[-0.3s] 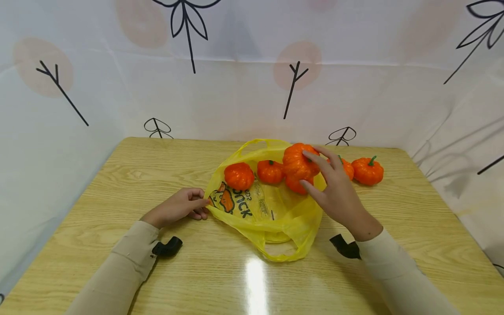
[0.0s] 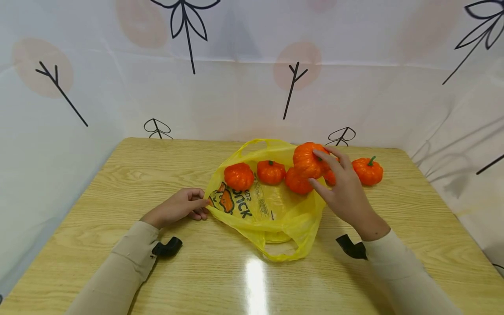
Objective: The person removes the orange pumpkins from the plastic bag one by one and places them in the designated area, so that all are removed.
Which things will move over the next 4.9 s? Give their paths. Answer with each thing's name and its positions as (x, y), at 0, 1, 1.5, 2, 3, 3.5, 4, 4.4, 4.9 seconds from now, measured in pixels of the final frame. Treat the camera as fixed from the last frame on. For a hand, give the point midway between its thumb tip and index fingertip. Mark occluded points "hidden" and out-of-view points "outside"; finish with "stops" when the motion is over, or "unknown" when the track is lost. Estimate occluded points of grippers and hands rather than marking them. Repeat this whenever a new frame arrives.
orange toy pumpkin: (310, 160) (345, 152) (364, 149) (385, 150) (404, 167) (400, 173) stops
right hand: (320, 167) (354, 155) (373, 149) (396, 149) (417, 166) (411, 173) (409, 174) (407, 170) (395, 156)

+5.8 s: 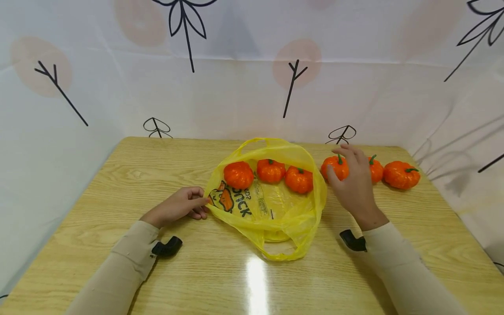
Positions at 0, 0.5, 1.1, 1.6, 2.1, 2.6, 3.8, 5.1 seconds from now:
right hand: (339, 159) (316, 158) (274, 174) (252, 180) (245, 180) (241, 180) (244, 181) (246, 183)

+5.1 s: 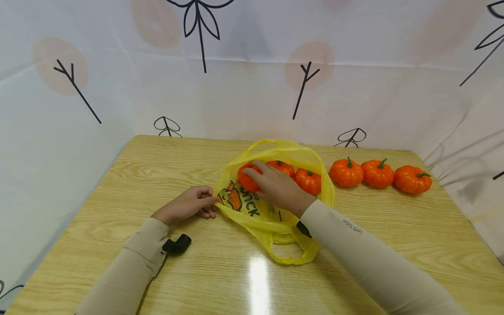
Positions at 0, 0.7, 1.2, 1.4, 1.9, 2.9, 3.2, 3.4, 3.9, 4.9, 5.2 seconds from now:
orange toy pumpkin: (250, 178) (253, 182) (263, 183) (269, 182) (282, 183) (311, 182) (315, 179) (318, 176) (325, 173) (324, 175) (331, 177)
right hand: (255, 184) (256, 185) (265, 185) (271, 184) (288, 185) (319, 183) (324, 179) (326, 176) (334, 172) (330, 173) (339, 176)

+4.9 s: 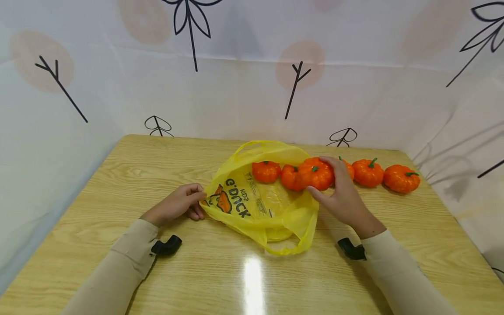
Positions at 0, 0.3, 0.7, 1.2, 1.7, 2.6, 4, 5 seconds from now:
orange toy pumpkin: (316, 175) (322, 177) (328, 182) (336, 187) (336, 190) (341, 187) stops
right hand: (322, 173) (330, 176) (337, 181) (344, 186) (344, 188) (349, 186) (355, 175) (322, 165)

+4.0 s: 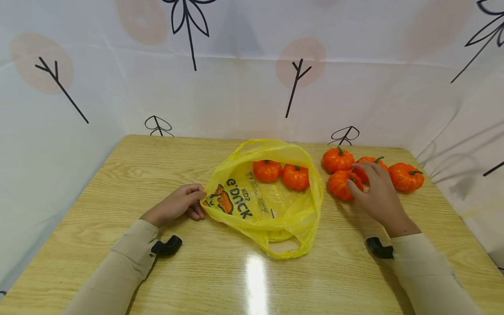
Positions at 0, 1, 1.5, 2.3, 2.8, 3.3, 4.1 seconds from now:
orange toy pumpkin: (295, 177) (295, 177) (295, 177) (294, 176) (294, 177) (293, 177) (286, 183)
right hand: (358, 174) (324, 164) (303, 170) (303, 172) (302, 175) (302, 179) (294, 185)

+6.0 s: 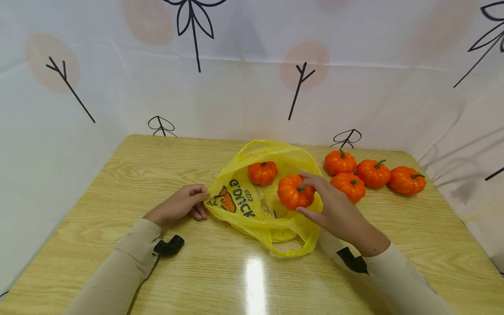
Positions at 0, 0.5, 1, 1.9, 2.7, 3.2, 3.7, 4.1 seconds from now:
orange toy pumpkin: (295, 192) (309, 190) (332, 180) (376, 175) (381, 183) (378, 185) (376, 186) (374, 187)
right hand: (308, 200) (322, 198) (346, 189) (389, 173) (393, 180) (389, 182) (387, 184) (385, 186)

